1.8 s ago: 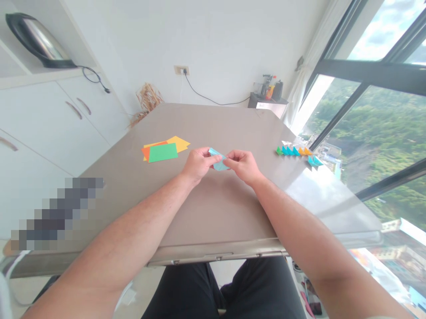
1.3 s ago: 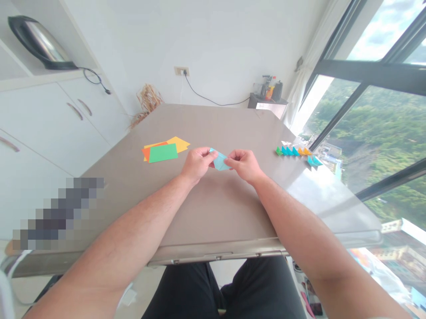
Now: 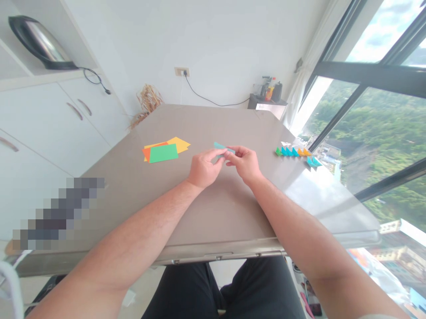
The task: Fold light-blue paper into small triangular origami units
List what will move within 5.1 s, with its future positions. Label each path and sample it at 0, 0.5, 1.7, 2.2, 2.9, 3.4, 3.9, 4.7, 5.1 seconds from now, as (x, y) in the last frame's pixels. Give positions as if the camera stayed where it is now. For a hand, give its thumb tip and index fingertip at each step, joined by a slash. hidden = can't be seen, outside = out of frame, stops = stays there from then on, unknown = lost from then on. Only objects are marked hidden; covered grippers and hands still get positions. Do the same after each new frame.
light-blue folded paper: (224, 150) (224, 159) (225, 159) (225, 159) (224, 159) (223, 160) (223, 160) stops
left hand: (225, 156)/(227, 152) (220, 154)/(216, 153) (218, 155)/(216, 153) (220, 156)/(217, 149) (217, 153)/(219, 152) (223, 155)/(219, 156) (224, 156)/(220, 156) stops
right hand: (223, 151)/(225, 150) (227, 157)/(227, 157) (234, 158)/(229, 153) (233, 157)/(230, 154) (233, 159)/(229, 155) (228, 161)/(224, 155) (226, 159)/(227, 159) (227, 157)/(230, 160) (228, 158)/(230, 160)

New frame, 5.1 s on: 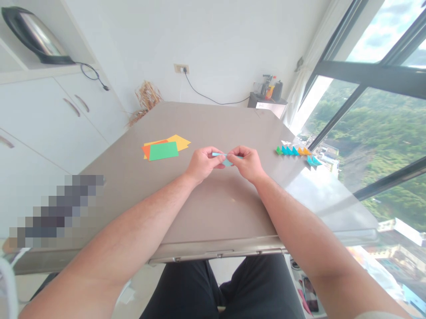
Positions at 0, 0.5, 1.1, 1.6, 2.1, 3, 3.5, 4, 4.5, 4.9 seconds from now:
left hand: (228, 156)/(224, 156) (227, 156)/(223, 156) (226, 155)/(221, 156) (222, 152)/(223, 155) (222, 153)/(217, 153) (222, 155)/(217, 155) (216, 148)/(216, 151) (225, 156)/(223, 157) (219, 157)/(217, 158) (217, 156)/(213, 155)

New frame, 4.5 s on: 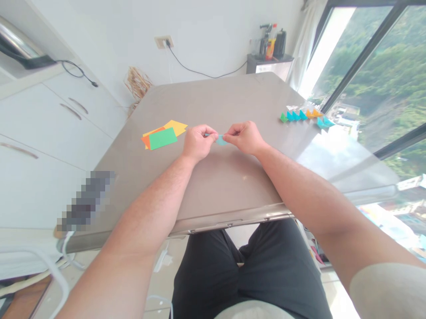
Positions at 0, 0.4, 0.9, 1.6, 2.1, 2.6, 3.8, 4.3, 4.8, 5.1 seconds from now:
light-blue folded paper: (220, 140) (221, 137) (219, 127) (218, 127) (221, 132) (230, 130) (222, 138) (222, 139) (224, 135) (214, 125)
left hand: (217, 135)/(216, 137) (215, 134)/(211, 134) (209, 125)/(207, 131) (221, 129)/(220, 125) (221, 132)/(223, 127) (230, 138)/(229, 129) (218, 137)/(222, 131) (221, 137)/(222, 132) (222, 135)/(219, 129) (215, 130)/(209, 122)
right hand: (224, 137)/(227, 140) (228, 134)/(232, 138) (231, 128)/(233, 132) (219, 135)/(223, 139) (225, 135)/(224, 134) (228, 137)/(226, 133) (227, 136)/(221, 133) (225, 135)/(220, 136) (226, 132)/(223, 127) (225, 131)/(226, 127)

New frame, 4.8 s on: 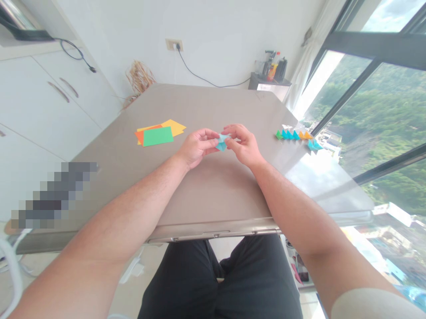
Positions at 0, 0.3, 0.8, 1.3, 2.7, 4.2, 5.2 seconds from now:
light-blue folded paper: (222, 143) (214, 132) (218, 138) (219, 143) (220, 143) stops
left hand: (221, 142)/(218, 136) (215, 137)/(209, 128) (217, 134)/(212, 132) (222, 139)/(215, 140) (224, 141)/(220, 142) (220, 141)/(220, 142) (219, 143)/(220, 142)

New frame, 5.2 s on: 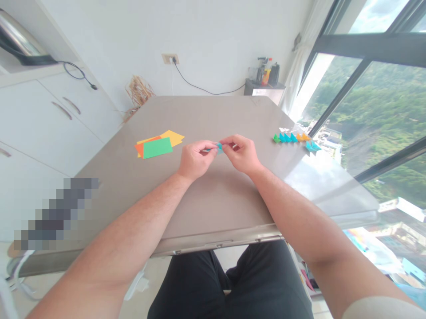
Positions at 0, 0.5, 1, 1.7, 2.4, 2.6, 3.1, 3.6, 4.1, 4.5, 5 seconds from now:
light-blue folded paper: (219, 148) (219, 151) (220, 154) (218, 152) (218, 152) (218, 153) (219, 154) (219, 158) (214, 151) stops
left hand: (217, 151)/(219, 150) (218, 150)/(218, 148) (218, 151)/(216, 152) (219, 147)/(213, 147) (220, 148)/(215, 147) (220, 148)/(216, 147) (221, 149)/(217, 147) (222, 151)/(218, 151) (210, 144)/(208, 146) stops
right hand: (225, 147)/(220, 146) (223, 147)/(221, 148) (224, 150)/(219, 151) (223, 148)/(218, 150) (223, 149)/(218, 150) (223, 149)/(219, 151) (221, 148)/(222, 151) (221, 152)/(222, 154) (219, 154)/(220, 150) (219, 152)/(218, 150) (219, 153)/(218, 155)

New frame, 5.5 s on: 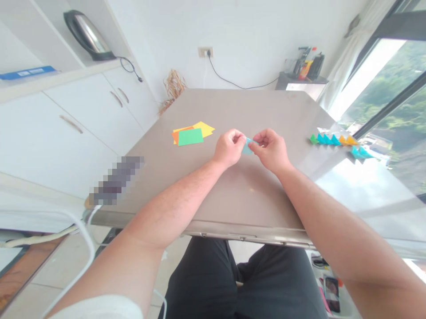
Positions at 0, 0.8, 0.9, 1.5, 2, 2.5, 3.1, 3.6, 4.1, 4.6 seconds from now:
light-blue folded paper: (248, 146) (247, 148) (249, 147) (250, 159) (252, 144) (246, 136) (243, 133) (248, 134) (250, 135) (245, 134)
left hand: (243, 138)/(243, 142) (243, 138)/(242, 142) (244, 138)/(243, 142) (246, 154)/(243, 156) (245, 148)/(243, 151) (243, 142)/(239, 145) (242, 139)/(237, 143) (247, 139)/(241, 143) (249, 141)/(243, 145) (242, 138)/(239, 142)
right hand: (249, 144)/(255, 142) (249, 144)/(251, 142) (249, 144)/(252, 148) (250, 154)/(251, 158) (249, 151)/(261, 154) (251, 145)/(250, 141) (249, 145)/(250, 150) (249, 139)/(254, 147) (252, 137)/(256, 143) (250, 138)/(250, 143)

